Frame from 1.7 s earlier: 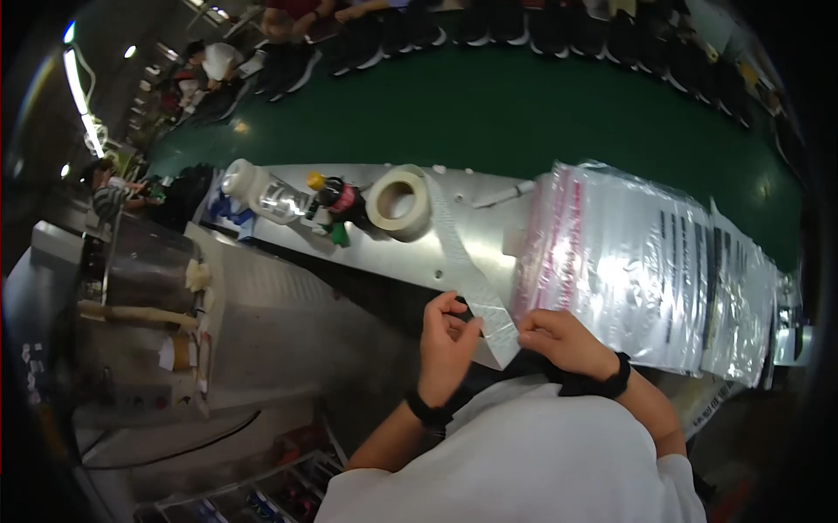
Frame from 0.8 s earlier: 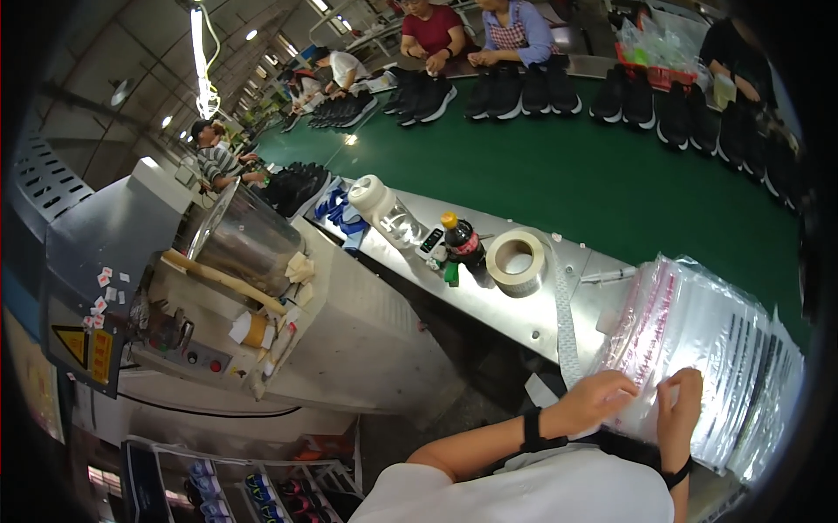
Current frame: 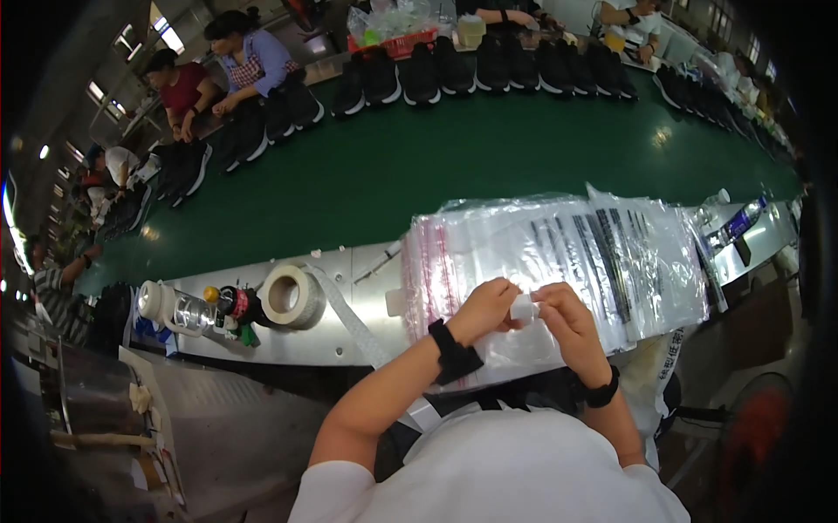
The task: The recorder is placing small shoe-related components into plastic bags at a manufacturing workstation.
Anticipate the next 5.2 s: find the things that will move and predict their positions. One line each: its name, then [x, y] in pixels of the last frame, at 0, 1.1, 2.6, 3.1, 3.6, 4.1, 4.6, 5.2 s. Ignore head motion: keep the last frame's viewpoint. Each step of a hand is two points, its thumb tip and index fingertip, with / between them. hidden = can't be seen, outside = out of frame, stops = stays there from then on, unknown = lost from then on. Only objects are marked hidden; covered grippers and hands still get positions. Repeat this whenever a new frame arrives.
sticker roll with trailing backing strip: [356, 327] [365, 358] [366, 327] [355, 339] stops
clear printed plastic bag: [524, 285] [627, 270] [640, 259] [640, 259] [640, 259] hidden hidden hidden
clear printed plastic bag: hidden [509, 291] [509, 291] [504, 280] [516, 267] [643, 268] [643, 268] hidden
clear printed plastic bag: hidden hidden hidden hidden hidden [544, 270] [574, 270] [646, 264]
left hand: [514, 287]/[520, 301] [385, 390]/[391, 388] [392, 355]/[398, 353] [488, 369]/[476, 345] [454, 263]/[496, 278] [482, 273]/[516, 301] [470, 340]/[476, 350] [487, 349]/[468, 352]
right hand: [550, 307]/[546, 305] [693, 310]/[710, 306] [407, 359]/[418, 357] [498, 312]/[505, 299] [521, 300]/[519, 301] [500, 363]/[508, 313] [600, 255]/[594, 254] [700, 301]/[710, 291]

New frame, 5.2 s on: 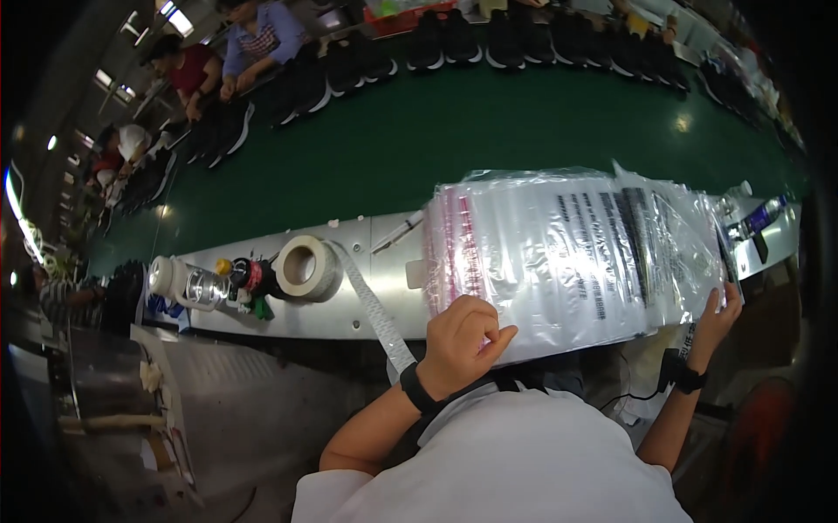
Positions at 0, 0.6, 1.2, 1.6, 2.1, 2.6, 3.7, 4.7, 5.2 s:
sticker roll with trailing backing strip: [377, 316] [377, 316] [377, 316] [377, 316] [377, 316] [377, 316] [365, 310] [354, 302] [348, 312]
left hand: [509, 328]/[489, 331] [503, 351]/[467, 353] [506, 355]/[475, 348] [509, 358]/[474, 347] [494, 352]/[466, 351] [485, 347]/[477, 349] [379, 364]/[376, 360] [407, 348]/[399, 339] [346, 343]/[375, 325]
right hand: [718, 292]/[729, 283] [524, 349]/[518, 341] [525, 367]/[527, 362] [517, 352]/[520, 344] [501, 359]/[503, 361] [507, 351]/[501, 356] [505, 342]/[504, 349] [411, 347]/[412, 342] [414, 341]/[414, 336]

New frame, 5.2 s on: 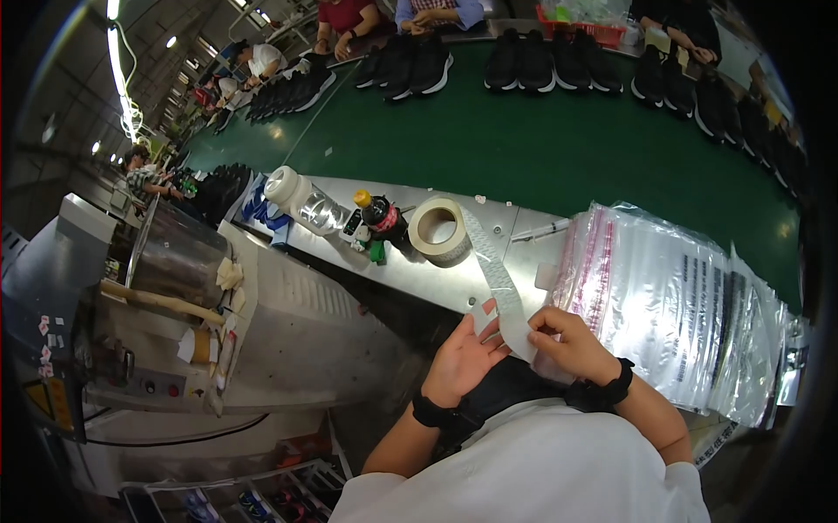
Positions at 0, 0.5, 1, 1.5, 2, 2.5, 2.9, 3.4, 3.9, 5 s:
sticker roll with trailing backing strip: [500, 285] [484, 281] [499, 266] [503, 277] stops
clear printed plastic bag: [648, 303] [648, 303] [648, 303] [653, 302] [658, 303] [667, 304] [737, 342] [759, 341] [759, 341] hidden
clear printed plastic bag: hidden hidden hidden hidden hidden hidden [649, 306] [653, 297] [661, 294] [752, 342]
small white square sticker: [481, 315] [477, 335] [480, 327] [581, 303] [610, 273] [606, 264] [579, 286] [571, 288] [647, 327] hidden
small white square sticker: hidden hidden hidden [619, 307] [655, 319] hidden hidden hidden hidden hidden
left hand: [466, 314]/[497, 307] [473, 339]/[475, 319] [463, 326]/[485, 309] [571, 296]/[607, 298] [599, 268]/[650, 305] [600, 258]/[638, 297] [573, 279]/[606, 303] [562, 284]/[588, 312] [652, 307]/[656, 329] [461, 321]/[446, 310]
right hand: [533, 335]/[534, 331] [517, 317]/[516, 321] [508, 311]/[511, 315] [617, 328]/[631, 322] [655, 333]/[653, 336] [629, 364]/[646, 353] [770, 369]/[763, 367] [628, 330]/[643, 328] [650, 354]/[653, 342] [691, 333]/[698, 320]

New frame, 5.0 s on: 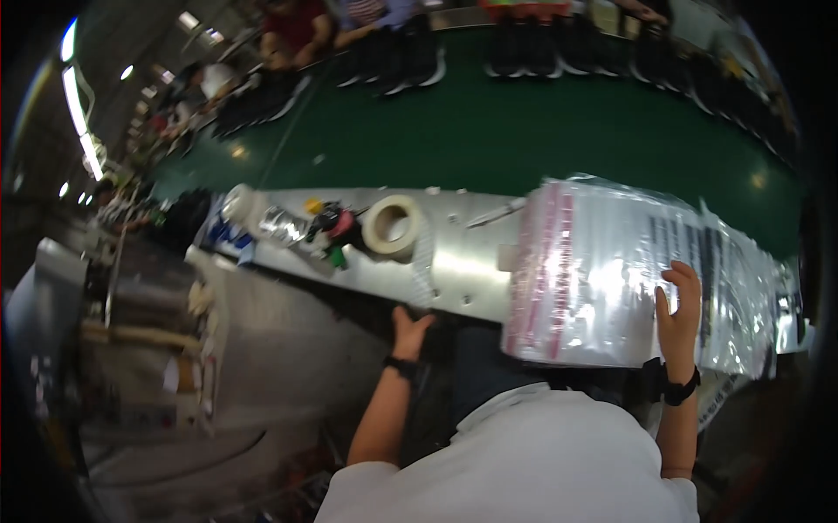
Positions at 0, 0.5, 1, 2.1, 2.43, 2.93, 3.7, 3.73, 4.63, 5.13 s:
sticker roll with trailing backing strip: [423, 268] [444, 273] [441, 321] [450, 297] [459, 278] [429, 265] stops
clear printed plastic bag: [609, 275] [609, 275] [609, 275] [609, 275] [609, 275] [609, 275] [612, 270] [613, 270] [707, 300] [697, 291]
small white square sticker: hidden hidden hidden [464, 342] [449, 347] [470, 324] [612, 260] [609, 256] [514, 277] hidden
small white square sticker: hidden hidden hidden hidden [486, 334] [505, 297] [607, 290] [607, 290] hidden hidden
left hand: [428, 314]/[412, 306] [461, 307]/[477, 316] [451, 325]/[446, 313] [453, 342]/[474, 330] [464, 369]/[481, 346] [449, 310]/[492, 291] [597, 251]/[623, 280] [590, 248]/[619, 278] [500, 274]/[541, 287] [488, 271]/[526, 284]
right hand: [664, 293]/[668, 278] [479, 307]/[479, 309] [526, 357]/[530, 354] [510, 341]/[509, 344] [491, 339]/[495, 340] [550, 330]/[563, 318] [619, 305]/[625, 302] [617, 310]/[623, 304] [762, 371]/[758, 371] [782, 342]/[785, 344]

